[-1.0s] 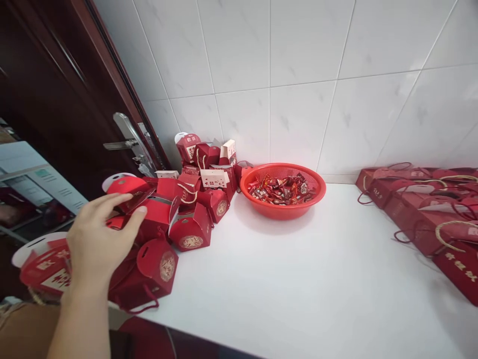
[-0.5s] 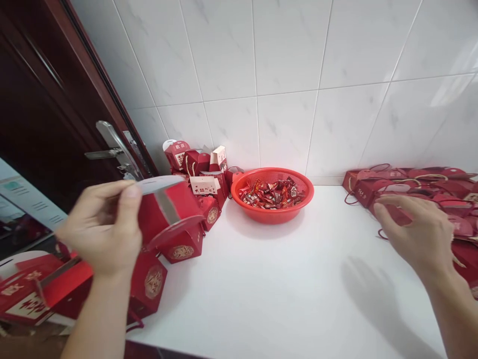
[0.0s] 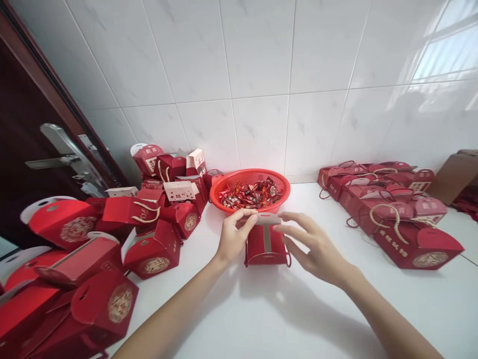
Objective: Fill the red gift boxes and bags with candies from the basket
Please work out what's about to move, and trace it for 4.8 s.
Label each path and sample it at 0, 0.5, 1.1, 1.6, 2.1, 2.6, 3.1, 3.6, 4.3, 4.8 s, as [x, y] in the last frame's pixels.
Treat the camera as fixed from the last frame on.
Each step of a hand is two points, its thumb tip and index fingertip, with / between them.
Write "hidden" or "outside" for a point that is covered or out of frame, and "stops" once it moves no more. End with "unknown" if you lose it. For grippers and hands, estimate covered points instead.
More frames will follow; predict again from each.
red gift box with rope handles: [266, 242] [272, 249] [267, 250] [263, 251] [259, 250] [253, 250] [252, 238] stops
left hand: [258, 216]/[259, 216] [258, 219]/[267, 222] [268, 217]/[270, 228] [255, 222]/[252, 230] [243, 232]/[249, 224] [225, 245]/[241, 225] [231, 205]/[234, 195] [236, 197]/[246, 196] [244, 196]/[249, 188] [250, 179]/[252, 171]
right hand: [286, 237]/[274, 231] [274, 242]/[264, 237] [277, 235]/[272, 242] [268, 234]/[267, 237] [273, 226]/[278, 224] [265, 233]/[272, 231] [270, 181]/[270, 183] [261, 189]/[260, 190] [265, 174]/[269, 174] [261, 177]/[262, 181]

